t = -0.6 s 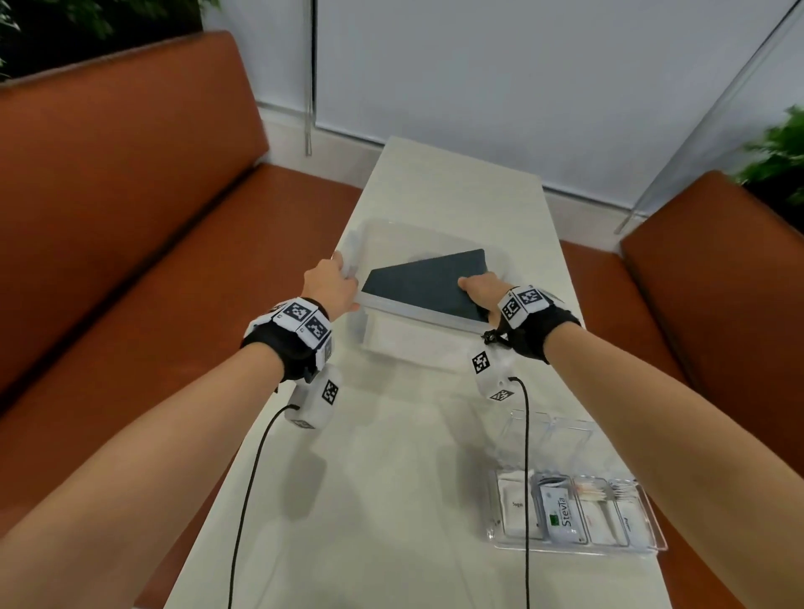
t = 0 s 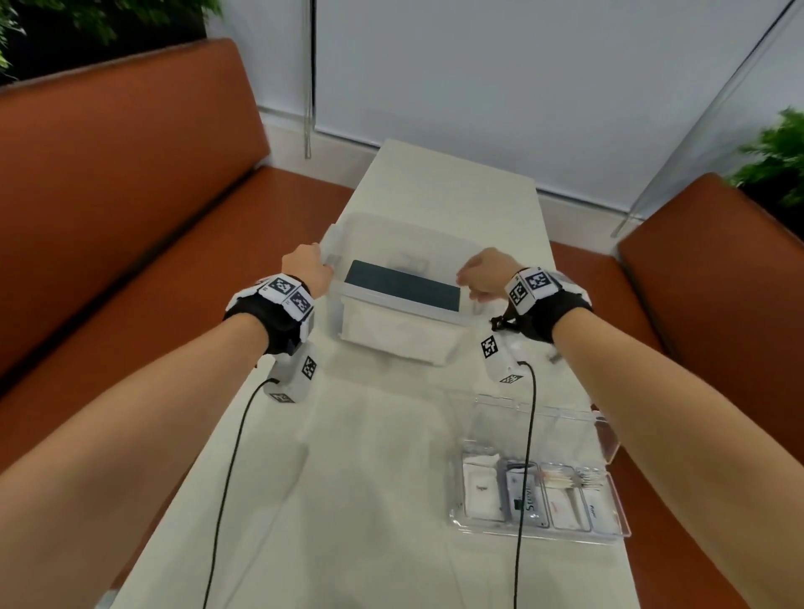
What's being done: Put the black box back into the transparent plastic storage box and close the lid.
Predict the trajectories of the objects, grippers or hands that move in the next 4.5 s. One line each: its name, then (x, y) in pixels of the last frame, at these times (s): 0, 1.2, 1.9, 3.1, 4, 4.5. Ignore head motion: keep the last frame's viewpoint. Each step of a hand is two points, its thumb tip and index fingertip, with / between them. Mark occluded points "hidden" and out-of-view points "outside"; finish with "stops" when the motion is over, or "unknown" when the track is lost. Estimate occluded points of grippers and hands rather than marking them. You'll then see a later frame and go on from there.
transparent storage box lid with grey handle: hidden (538, 345) (650, 252) (409, 259) (419, 272) (419, 272)
left hand: (328, 265)/(317, 254) (487, 311)/(467, 318) (525, 254)/(487, 229) (336, 261)/(322, 243) (477, 455)/(451, 419) (470, 456)/(456, 431)
right hand: (462, 280)/(465, 280) (575, 396)/(584, 384) (741, 269)/(775, 242) (491, 285)/(502, 277) (582, 380)/(577, 355) (620, 414)/(607, 384)

